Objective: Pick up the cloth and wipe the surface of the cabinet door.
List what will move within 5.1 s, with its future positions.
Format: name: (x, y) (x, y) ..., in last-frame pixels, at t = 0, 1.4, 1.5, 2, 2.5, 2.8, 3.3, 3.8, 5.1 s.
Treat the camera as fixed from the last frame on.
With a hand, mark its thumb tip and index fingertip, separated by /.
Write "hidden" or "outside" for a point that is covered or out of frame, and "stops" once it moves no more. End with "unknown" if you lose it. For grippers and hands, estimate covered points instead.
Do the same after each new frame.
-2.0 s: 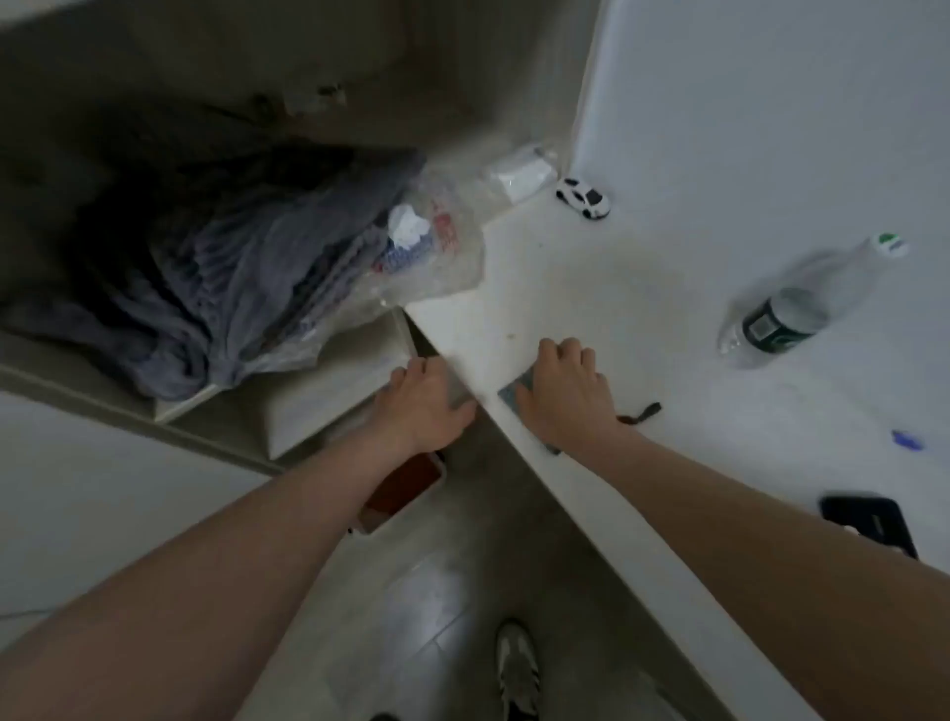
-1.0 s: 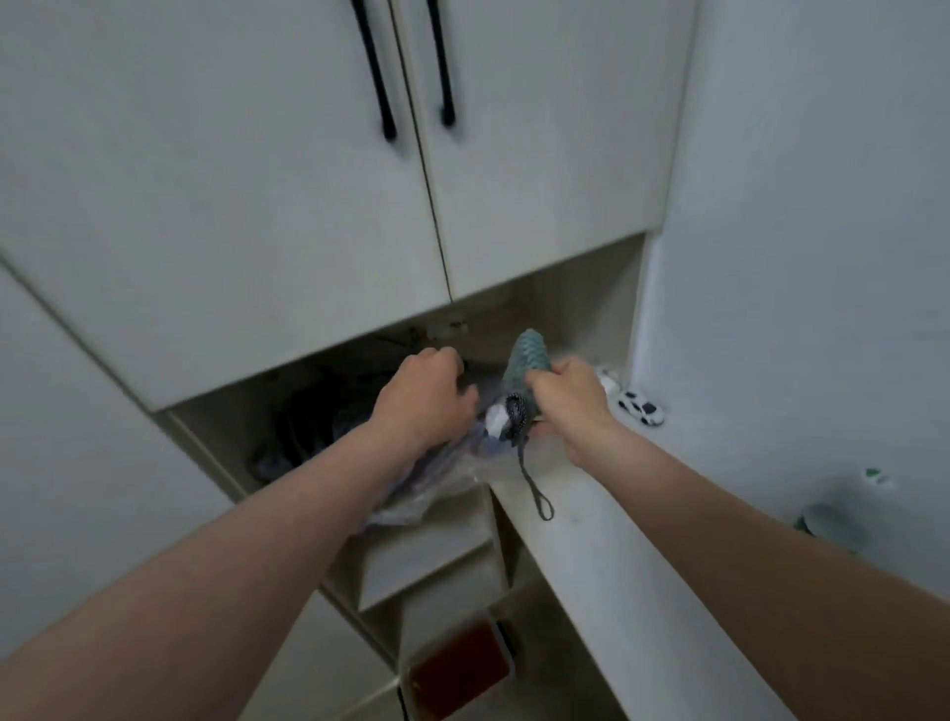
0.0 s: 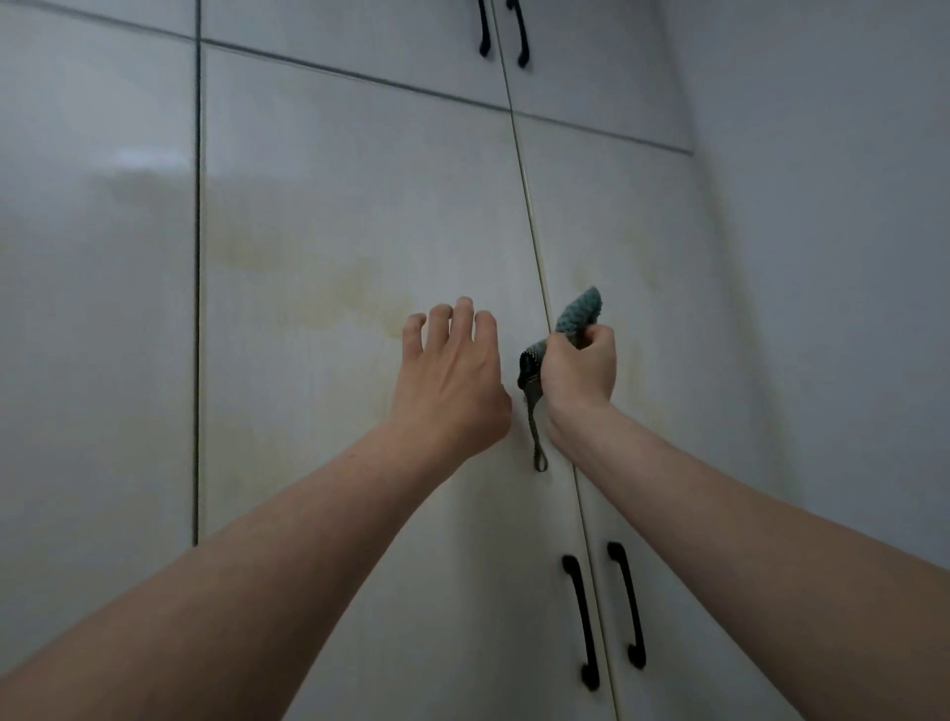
teal cleaning cloth with loop: (566, 330) (572, 171) (544, 156) (616, 173) (672, 194) (571, 151) (667, 186) (677, 207) (709, 269)
left hand: (496, 377)/(481, 313) (548, 263)/(510, 222) (554, 263)/(513, 225) (560, 260)/(517, 211) (562, 258)/(521, 206) (565, 255)/(521, 207) (563, 256)/(521, 206) (564, 261)/(526, 210) (565, 281)/(528, 234)
right hand: (557, 339)/(565, 328) (558, 179)/(553, 168) (530, 173)/(524, 156) (598, 180)/(597, 169) (645, 195)/(656, 185) (561, 166)/(558, 142) (641, 189)/(649, 180) (658, 218)/(662, 201) (684, 276)/(695, 267)

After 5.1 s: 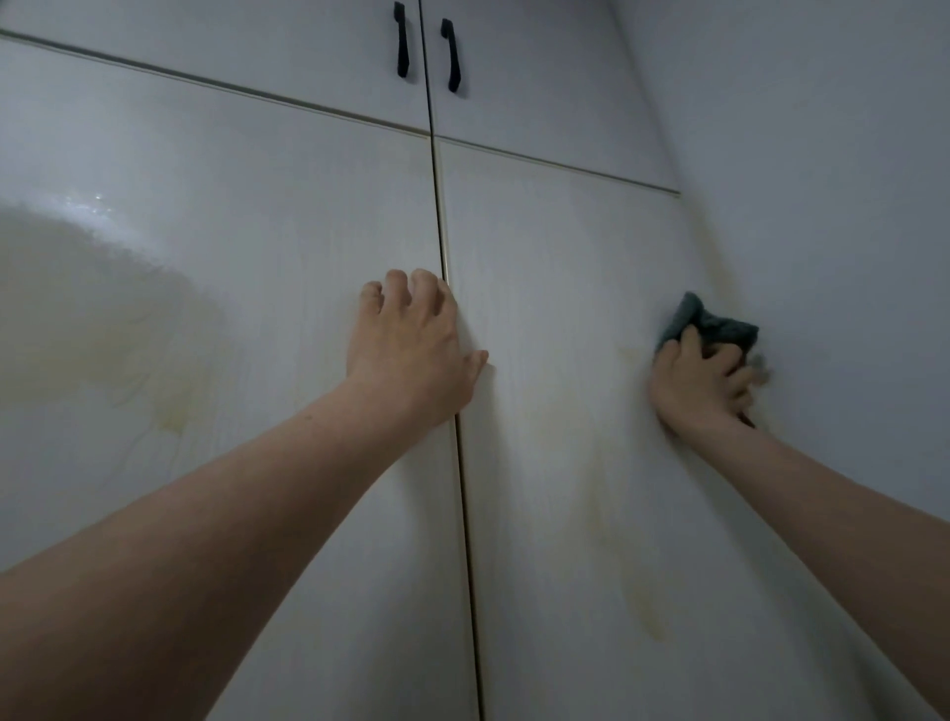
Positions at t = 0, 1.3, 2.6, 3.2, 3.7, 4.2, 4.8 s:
teal cleaning cloth with loop: (708, 333) (608, 388) (560, 547) (563, 633) (597, 654) (671, 631) outside
left hand: (484, 345)/(434, 279) (481, 442)/(439, 355) (494, 540)/(446, 437) (494, 594)/(453, 475) (515, 623)/(465, 496) (522, 663)/(473, 530) outside/(483, 625)
right hand: (674, 342)/(691, 330) (571, 419)/(590, 382) (538, 588)/(543, 516) (542, 697)/(548, 609) (564, 712)/(578, 624) (635, 680)/(650, 620) outside

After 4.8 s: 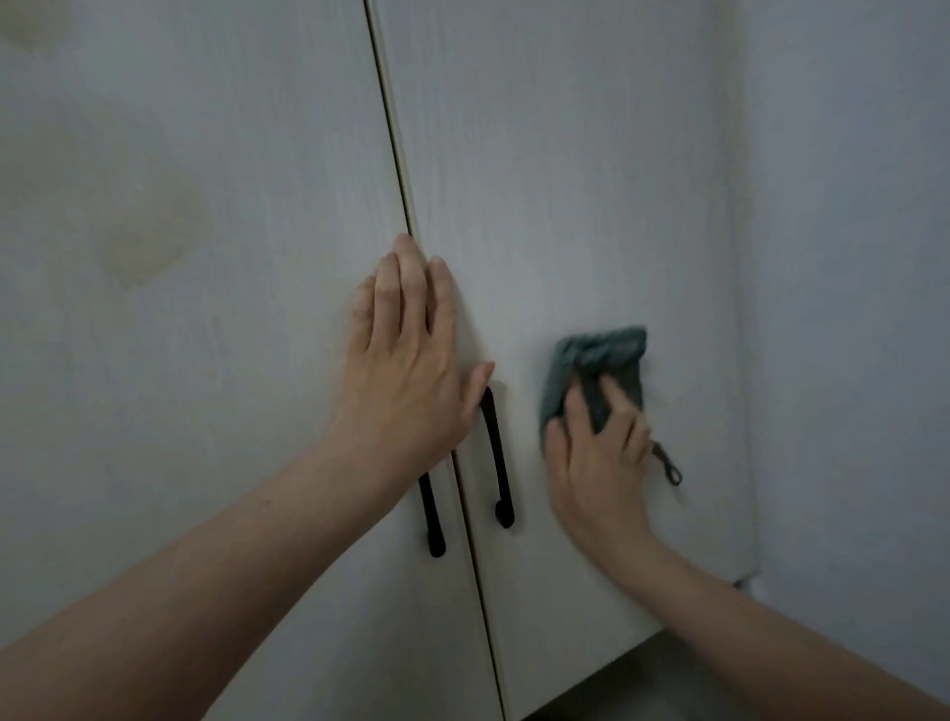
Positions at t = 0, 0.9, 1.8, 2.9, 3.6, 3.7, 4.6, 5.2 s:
teal cleaning cloth with loop: (597, 372) (722, 432) (610, 589) (365, 51) outside outside outside outside
left hand: (483, 355)/(423, 257) (502, 392)/(440, 300) (523, 470)/(492, 374) (223, 194)/(113, 19) outside outside outside outside
right hand: (558, 420)/(573, 383) (686, 440)/(710, 422) (570, 626)/(582, 592) (336, 95)/(345, 25) outside outside outside outside

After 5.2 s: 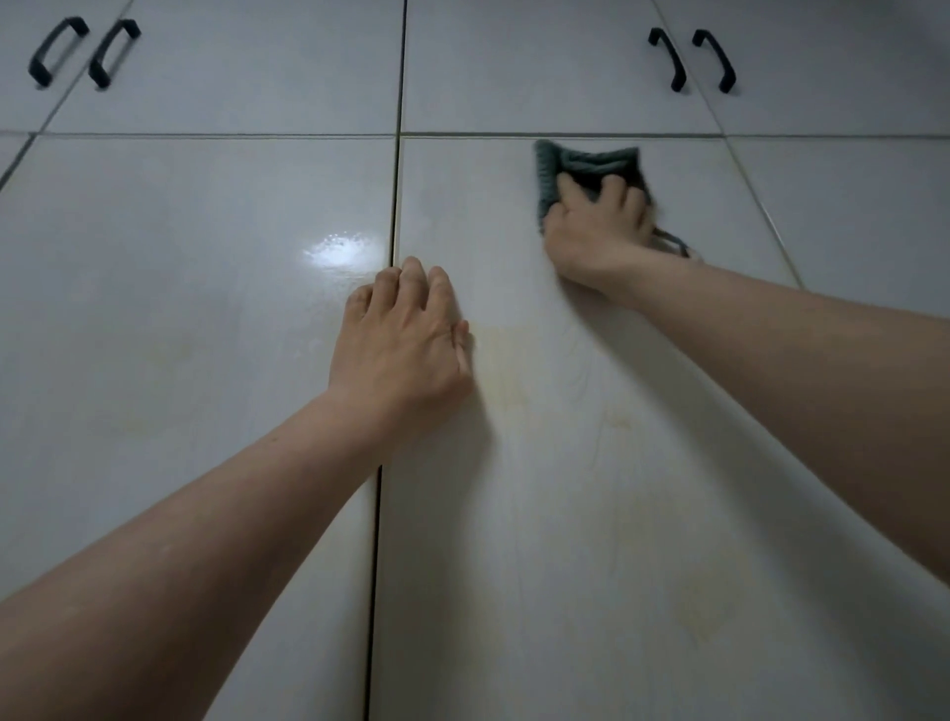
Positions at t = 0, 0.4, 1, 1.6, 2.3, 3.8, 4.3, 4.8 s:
teal cleaning cloth with loop: (591, 177) (536, 210) (536, 235) (716, 260) (472, 314) (731, 344) (488, 438) (689, 437)
left hand: (458, 323)/(432, 274) (458, 323)/(431, 278) (444, 365)/(422, 305) (453, 391)/(415, 327) (450, 416)/(406, 343) (439, 522)/(394, 410) (438, 559)/(388, 442) (439, 583)/(394, 463)
right hand: (566, 207)/(572, 174) (523, 240)/(521, 201) (506, 270)/(511, 227) (674, 285)/(692, 251) (452, 356)/(449, 298) (681, 377)/(710, 335) (481, 521)/(480, 452) (634, 483)/(655, 430)

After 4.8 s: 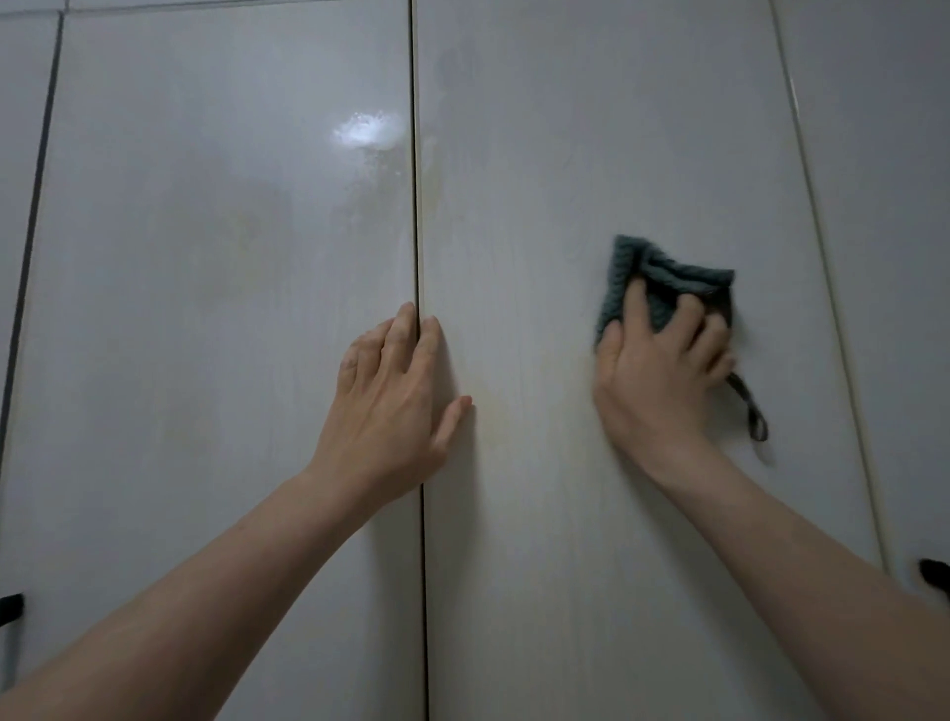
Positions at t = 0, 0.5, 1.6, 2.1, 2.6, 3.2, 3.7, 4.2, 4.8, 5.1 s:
teal cleaning cloth with loop: (665, 293) (579, 351) (769, 425) (582, 531) (730, 550) (664, 655) outside outside outside (462, 475)
left hand: (465, 394)/(429, 315) (458, 432)/(426, 348) (484, 517)/(444, 419) (467, 567)/(443, 458) (447, 583)/(434, 469) (441, 654)/(434, 528) (446, 688)/(440, 555) (415, 687)/(419, 559) (414, 717)/(424, 582) (319, 580)/(309, 460)
right hand: (616, 329)/(639, 289) (548, 392)/(566, 344) (715, 463)/(746, 412) (554, 594)/(557, 523) (681, 581)/(722, 533) (610, 693)/(653, 639) outside outside outside (413, 514)/(447, 457)

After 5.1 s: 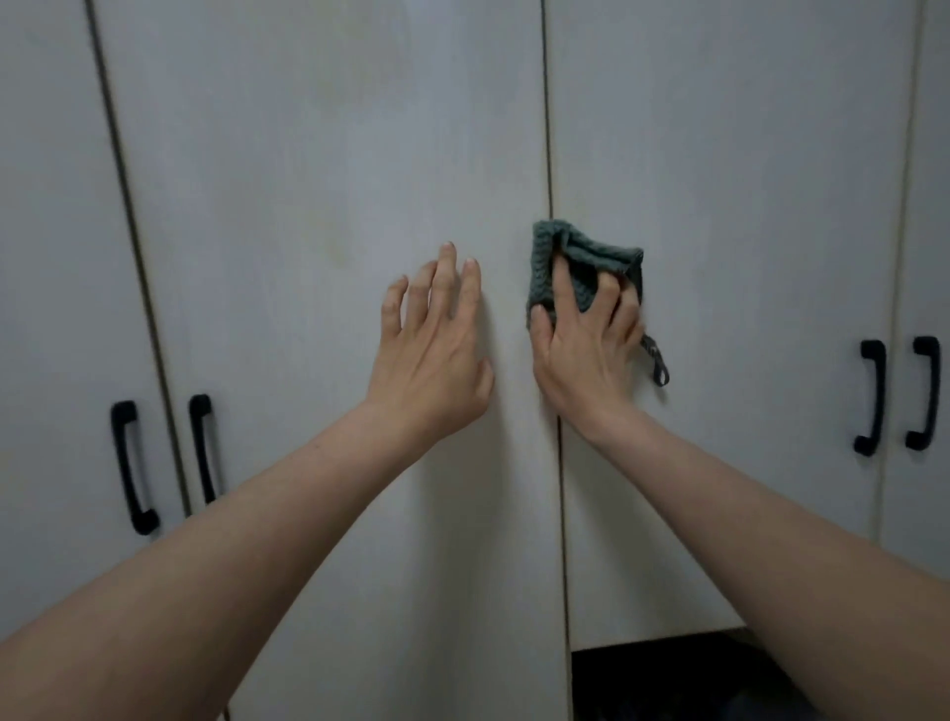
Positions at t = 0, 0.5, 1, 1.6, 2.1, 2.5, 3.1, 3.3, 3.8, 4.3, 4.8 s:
teal cleaning cloth with loop: (585, 274) (464, 168) (515, 33) outside outside outside outside outside outside outside outside
left hand: (484, 355)/(465, 256) (363, 234)/(316, 121) (372, 157)/(323, 37) (329, 5)/outside outside outside outside outside outside (60, 39)/outside (93, 53)/outside
right hand: (541, 308)/(565, 260) (431, 212)/(446, 153) (469, 74)/(496, 13) outside outside outside outside outside outside outside outside

